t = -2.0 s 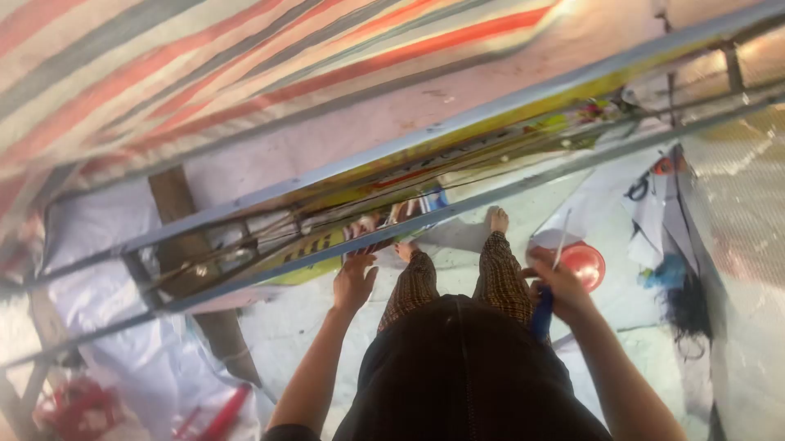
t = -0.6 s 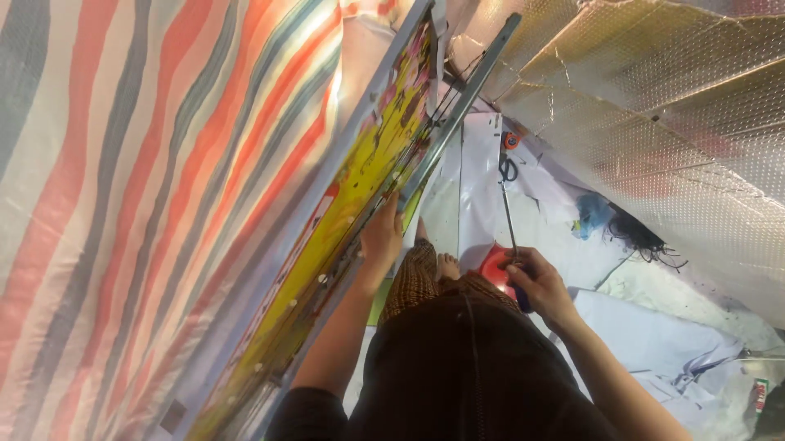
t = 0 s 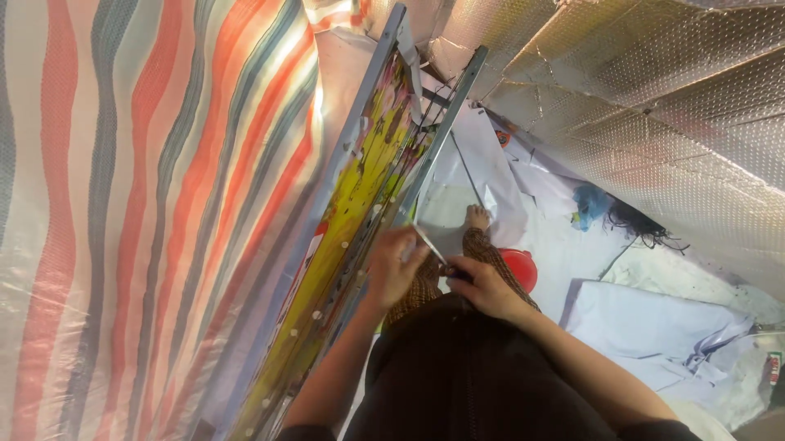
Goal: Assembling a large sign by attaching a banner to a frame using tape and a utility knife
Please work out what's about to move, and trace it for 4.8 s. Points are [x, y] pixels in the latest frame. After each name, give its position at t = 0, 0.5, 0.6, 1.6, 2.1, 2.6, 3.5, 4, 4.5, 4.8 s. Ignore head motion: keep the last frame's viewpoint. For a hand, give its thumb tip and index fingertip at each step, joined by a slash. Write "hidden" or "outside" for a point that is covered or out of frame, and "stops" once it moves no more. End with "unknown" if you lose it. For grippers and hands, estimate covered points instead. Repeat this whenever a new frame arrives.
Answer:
screwdriver with blue and orange handle: [446, 263] [465, 177] [461, 184] [469, 200] [473, 230] [479, 234] [499, 204] [538, 97] [502, 64] [510, 73]
left hand: [428, 246]/[426, 237] [407, 184]/[401, 171] [407, 178]/[400, 164] [407, 189]/[391, 156] [432, 174]/[418, 149] [449, 180]/[427, 170] [437, 170]/[430, 147] [452, 185]/[433, 159] [456, 162]/[436, 152] [461, 157]/[437, 157]
right hand: [449, 288]/[444, 265] [463, 188]/[462, 187] [459, 192]/[460, 186] [472, 214]/[463, 205] [464, 220]/[455, 193] [462, 219]/[451, 191] [502, 209]/[489, 195] [472, 151]/[494, 136] [461, 127]/[481, 111] [467, 128]/[490, 112]

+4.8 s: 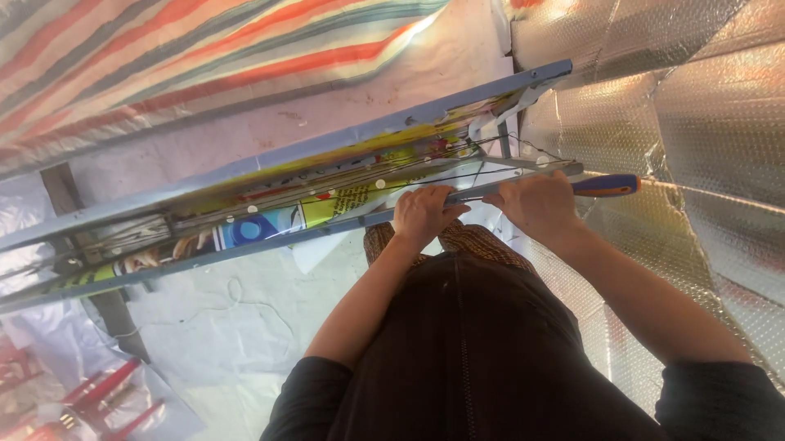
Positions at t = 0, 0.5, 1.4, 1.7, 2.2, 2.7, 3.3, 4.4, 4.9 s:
screwdriver with blue and orange handle: [558, 189] [552, 216] [550, 223] [557, 224] [548, 231] [542, 231] [550, 234] [569, 209] [588, 230]
left hand: [465, 208]/[449, 190] [467, 207]/[449, 194] [472, 210]/[452, 193] [474, 212]/[451, 198] [474, 207]/[448, 199] [470, 212]/[456, 185] [474, 209]/[465, 182] [480, 188]/[482, 184] [457, 195]/[456, 192]
right hand: [490, 195]/[517, 199] [489, 205]/[516, 214] [487, 208]/[516, 218] [496, 209]/[527, 218] [490, 215]/[516, 222] [494, 228]/[506, 213] [491, 208]/[517, 220] [565, 192]/[548, 214] [590, 200]/[570, 222]

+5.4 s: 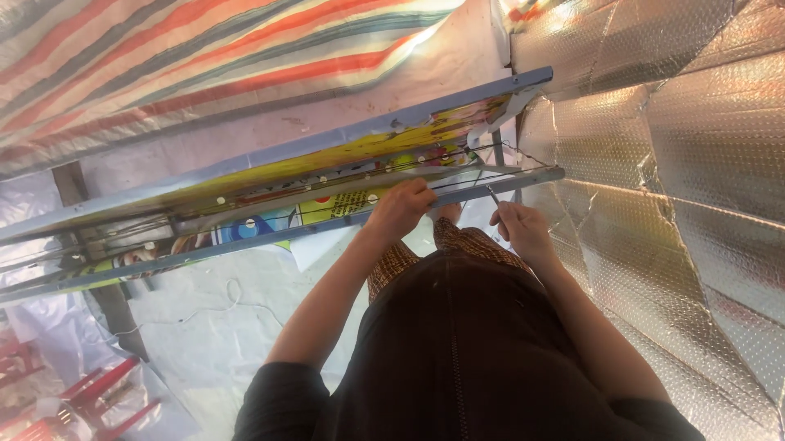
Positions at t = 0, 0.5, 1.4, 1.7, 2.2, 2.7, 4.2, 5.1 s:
screwdriver with blue and orange handle: [508, 219] [507, 221] [514, 219] [515, 219] [511, 223] [511, 224] [488, 208] [468, 214]
left hand: [429, 209]/[429, 202] [410, 209]/[414, 204] [439, 207]/[426, 195] [425, 202]/[417, 194] [421, 204]/[425, 198] [411, 205]/[412, 202] [435, 208]/[426, 216] [380, 207]/[386, 220]
right hand: [503, 203]/[492, 223] [503, 207]/[492, 227] [511, 203]/[497, 224] [513, 205]/[497, 222] [508, 202]/[495, 222] [506, 202]/[494, 222] [480, 185]/[468, 203] [437, 217]/[440, 206]

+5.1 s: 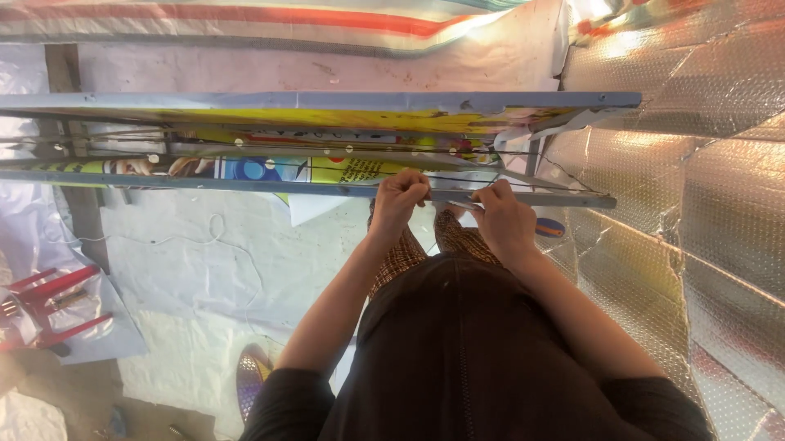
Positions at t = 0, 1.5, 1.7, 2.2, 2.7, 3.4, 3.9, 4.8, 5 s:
screwdriver with blue and orange handle: [505, 217] [509, 212] [509, 213] [494, 230] [450, 237] [315, 232] [228, 205] [205, 237] [212, 240]
left hand: [423, 185]/[426, 201] [453, 194]/[455, 189] [449, 197]/[453, 190] [413, 209]/[412, 207] [340, 131]/[350, 116] [311, 244]/[313, 258] [210, 229]/[218, 196] [178, 252]/[198, 230] [187, 253]/[205, 234]
right hand: [472, 210]/[479, 201] [480, 203]/[486, 199] [485, 203]/[488, 202] [477, 213]/[471, 211] [497, 199]/[471, 189] [555, 170]/[518, 150] [274, 201]/[293, 199] [264, 230]/[268, 226] [284, 244]/[293, 245]

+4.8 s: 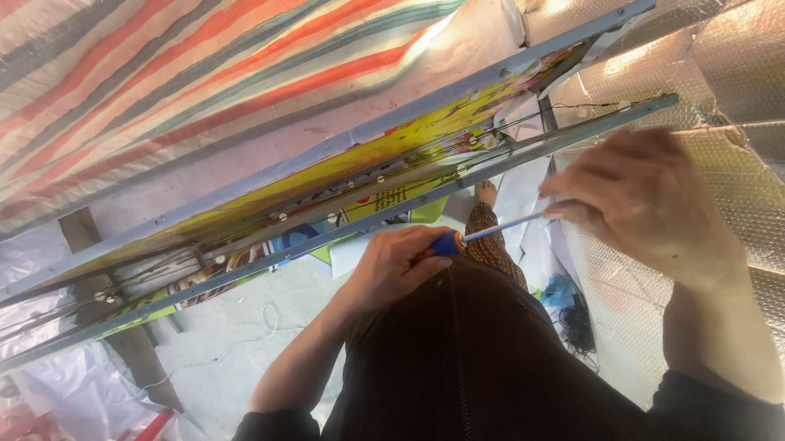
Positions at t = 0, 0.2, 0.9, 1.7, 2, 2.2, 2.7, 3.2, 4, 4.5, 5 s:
screwdriver with blue and orange handle: [469, 239] [469, 242] [462, 196] [629, 176] [677, 107] [692, 119] [686, 123] [677, 122] [683, 124] [677, 122] [690, 116]
left hand: [447, 263]/[457, 236] [450, 263]/[457, 240] [458, 233]/[444, 185] [569, 101]/[620, 125] [738, 59]/[680, 7] unknown
right hand: [547, 202]/[555, 195] [537, 221]/[543, 220] [533, 164]/[558, 113] [627, 186]/[620, 157] [707, 121]/[681, 105] [721, 120]/[689, 109] [725, 110]/[683, 112] [702, 121]/[664, 114] [711, 124]/[673, 118] [701, 120]/[662, 115] [715, 115]/[674, 113]

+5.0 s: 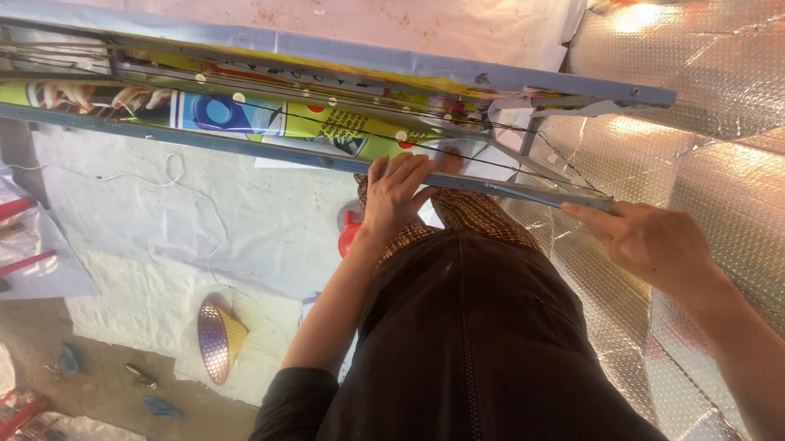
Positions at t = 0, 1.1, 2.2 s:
screwdriver with blue and orange handle: [574, 211] [569, 216] [518, 351]
left hand: [438, 183]/[438, 162] [429, 186]/[433, 164] [459, 174]/[485, 163]
right hand: [593, 222]/[563, 200] [592, 223]/[562, 202] [496, 352]/[505, 346]

